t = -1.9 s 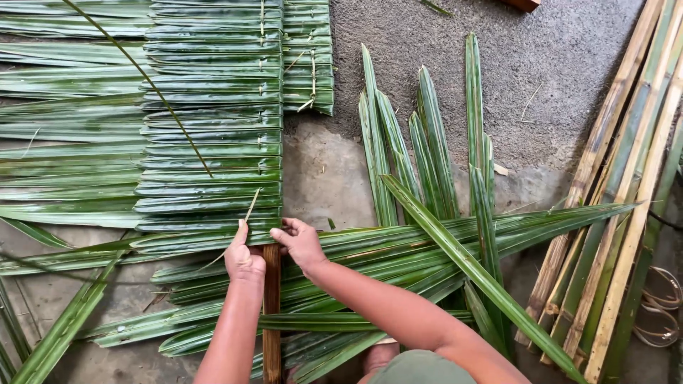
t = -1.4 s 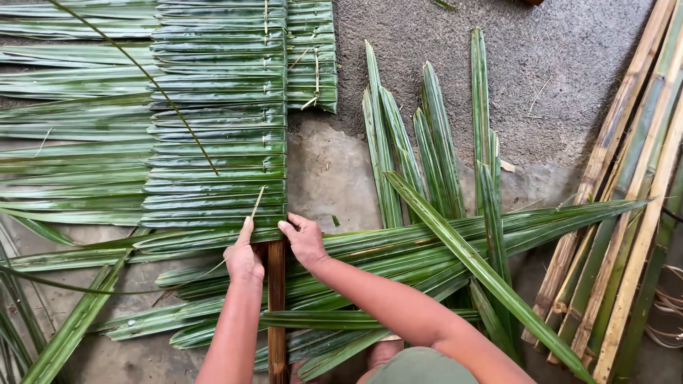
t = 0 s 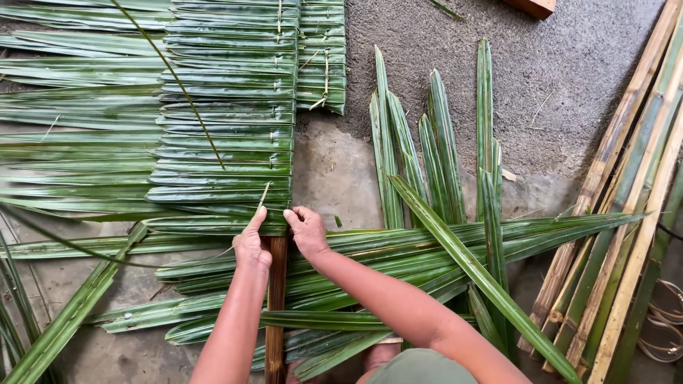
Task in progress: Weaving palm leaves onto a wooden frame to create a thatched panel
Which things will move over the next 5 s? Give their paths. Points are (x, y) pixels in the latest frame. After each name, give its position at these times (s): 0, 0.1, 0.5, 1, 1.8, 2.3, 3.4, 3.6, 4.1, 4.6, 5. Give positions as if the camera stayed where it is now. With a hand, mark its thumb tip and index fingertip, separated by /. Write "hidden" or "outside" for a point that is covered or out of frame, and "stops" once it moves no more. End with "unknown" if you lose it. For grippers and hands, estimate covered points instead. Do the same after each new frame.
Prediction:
folded green palm leaf: (213, 226) (212, 226) (209, 239) (203, 245) (202, 234) (203, 231) (195, 243) (193, 240) (198, 262) (199, 256) (198, 245)
long thin binding strip: (261, 198) (261, 198) (261, 198) (261, 198) (261, 198) (253, 213) stops
left hand: (276, 198)/(262, 215) (275, 196)/(262, 214) (262, 212)/(262, 227) (257, 248)/(257, 267) (252, 241)/(242, 261) (256, 231)/(257, 227) (236, 214)/(195, 226) (235, 216)/(222, 222) (233, 217)/(226, 228) (231, 217)/(230, 224) (232, 211)/(233, 216)
right hand: (287, 209)/(284, 213) (286, 211)/(285, 214) (286, 209)/(286, 209) (283, 214)/(282, 214) (281, 213)/(282, 212) (282, 213)/(283, 212) (283, 209)/(281, 209) (280, 209)/(275, 206) (276, 209)/(272, 205) (277, 209)/(274, 207) (284, 218)/(287, 212)

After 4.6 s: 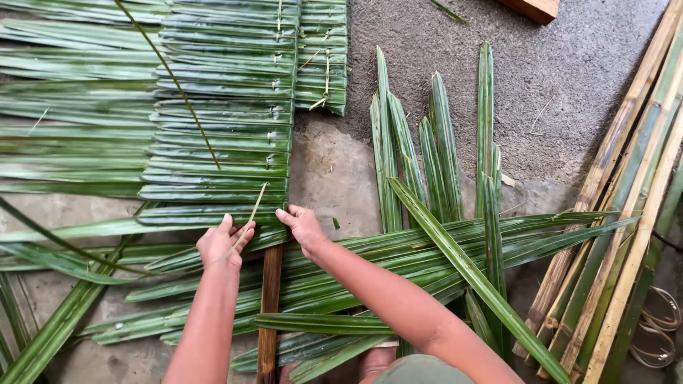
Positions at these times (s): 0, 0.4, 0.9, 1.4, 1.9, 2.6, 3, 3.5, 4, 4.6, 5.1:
folded green palm leaf: (194, 255) (194, 244) (195, 251) (194, 242) (194, 245) (198, 236) (189, 253) (205, 259) (200, 226) (203, 230) (206, 235)
left hand: (228, 216)/(227, 223) (229, 210)/(230, 215) (228, 217)/(233, 223) (228, 210)/(232, 215) (244, 210)/(234, 217) (246, 205)/(233, 210) (239, 202)/(235, 214) (212, 231)/(208, 234) (250, 230)/(251, 245) (252, 222)/(240, 230) (249, 225)/(240, 234)
right hand: (275, 209)/(272, 206) (282, 218)/(285, 212) (282, 221)/(282, 217) (281, 219)/(279, 212) (284, 220)/(286, 210) (294, 205)/(294, 194) (271, 191)/(277, 190) (279, 257)/(286, 248) (277, 238)/(283, 229) (276, 229)/(278, 225) (279, 246)/(283, 233)

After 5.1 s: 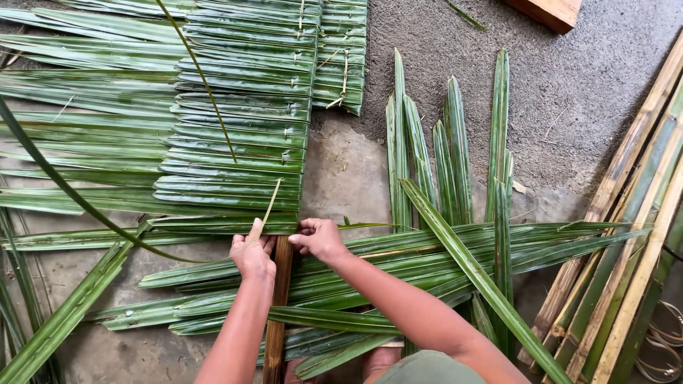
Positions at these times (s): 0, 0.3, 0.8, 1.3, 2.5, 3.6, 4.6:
folded green palm leaf: (219, 225) (218, 220) (218, 217) stops
long thin binding strip: (270, 205) (270, 205) (270, 205) (270, 205) (270, 205) (253, 191) (272, 181)
left hand: (261, 217)/(252, 226) (261, 216)/(252, 227) (261, 214)/(252, 225) (262, 209)/(254, 217) (262, 209)/(254, 213) (280, 195)/(271, 211) (277, 186)/(269, 194)
right hand: (289, 239)/(294, 226) (291, 229)/(292, 218) (296, 229)/(299, 229) (296, 224)/(300, 225) (299, 205)/(308, 197) (278, 202)/(286, 193) (293, 207)/(300, 201)

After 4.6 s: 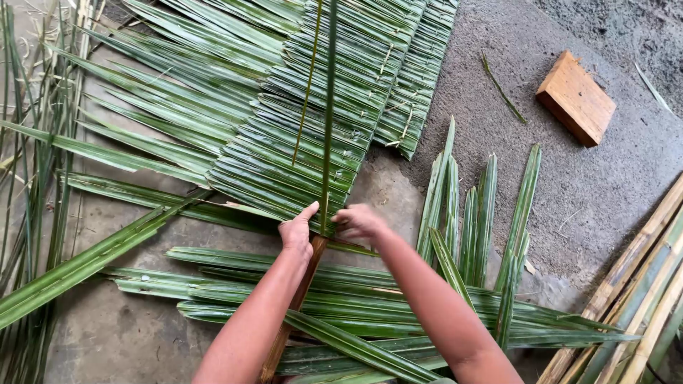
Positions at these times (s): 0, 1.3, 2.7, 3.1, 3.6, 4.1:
palm thatch panel on a wooden slat: (318, 117) (326, 111) (325, 105) (328, 96) (328, 98) (321, 102)
folded green palm leaf: (265, 207) (267, 204) (261, 199) (261, 195) (258, 191) (254, 194)
long thin binding strip: (326, 192) (315, 240) (288, 241) (268, 242) (253, 237) (256, 237)
left hand: (323, 198)/(309, 203) (320, 199)/(306, 204) (323, 189)/(310, 198) (325, 189)/(305, 202) (322, 188)/(298, 204) (309, 193)/(292, 207)
right hand: (329, 221)/(334, 218) (335, 196)/(337, 195) (323, 201)/(328, 201) (340, 206)/(340, 201) (320, 223)/(327, 221) (363, 197)/(360, 191)

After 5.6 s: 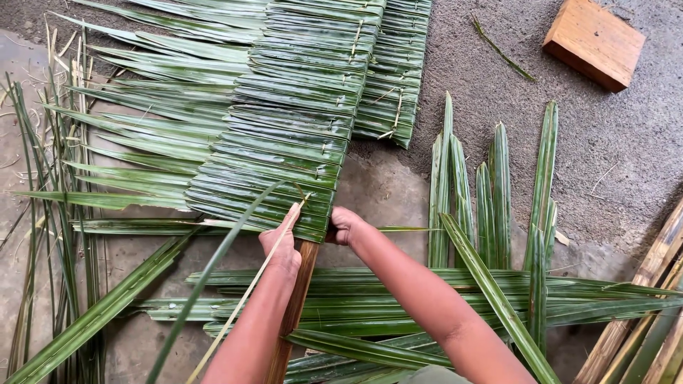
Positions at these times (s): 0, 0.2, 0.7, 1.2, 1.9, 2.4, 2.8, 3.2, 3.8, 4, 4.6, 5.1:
palm thatch panel on a wooden slat: (292, 119) (291, 120) (293, 121) (295, 122) (293, 101) (297, 83) (295, 85) (298, 97) (302, 100) (300, 98) (294, 102) (299, 112)
folded green palm leaf: (250, 217) (249, 217) (249, 217) (254, 221) (261, 224) (267, 218) (264, 216) (264, 218) (267, 217) (261, 217) (253, 217) (262, 219)
long thin binding strip: (265, 265) (264, 265) (262, 266) (274, 266) (315, 276) (269, 245) (357, 169) (340, 192) (331, 208) (339, 209) (322, 229) (332, 214)
left hand: (307, 205)/(296, 224) (310, 203)/(299, 222) (307, 206)/(297, 225) (307, 200)/(286, 215) (312, 209)/(304, 232) (310, 207)/(299, 231) (301, 205)/(299, 219) (297, 202)/(288, 216) (302, 205)/(296, 213) (297, 204)/(291, 210) (293, 203)/(288, 210) (315, 212)/(305, 219)
right hand: (305, 206)/(304, 216) (304, 206)/(303, 216) (309, 212)/(319, 218) (322, 233)/(326, 227) (298, 276)/(292, 277) outside/(581, 383) (299, 100)/(297, 88) (269, 185)/(265, 178) (273, 198)/(272, 195) (272, 194)/(273, 189) (271, 205)/(272, 200) (311, 233)/(310, 229)

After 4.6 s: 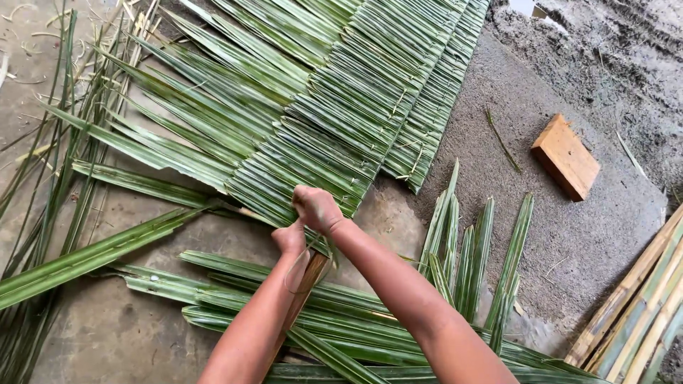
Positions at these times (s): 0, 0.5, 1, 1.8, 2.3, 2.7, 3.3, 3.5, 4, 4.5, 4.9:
palm thatch panel on a wooden slat: (341, 124) (343, 134) (347, 140) (344, 144) (341, 146) (365, 144) (376, 140) (368, 145) (365, 147) (355, 157) (355, 157)
folded green palm leaf: (267, 213) (275, 218) (275, 217) (278, 218) (283, 221) (292, 221) (299, 223) (297, 222) (302, 208) stops
long thin binding strip: (327, 243) (342, 232) (322, 260) (328, 262) (320, 291) (316, 270) (336, 274) (348, 271) stops
left hand: (311, 212)/(301, 217) (326, 225)/(312, 230) (320, 226)/(308, 233) (313, 230)/(309, 229) (319, 221)/(308, 221) (290, 267)/(319, 275) (327, 266)/(328, 282) (331, 265)/(331, 278) (328, 251)/(326, 261) (300, 255)/(300, 262) (261, 260)/(267, 264)
right hand: (294, 207)/(296, 202) (326, 243)/(326, 239) (311, 292)/(320, 267) (302, 245)/(307, 249) (293, 297)/(288, 332) (295, 291)/(289, 315) (279, 326)/(292, 332) (319, 341)/(301, 275) (413, 374)/(380, 338) unknown

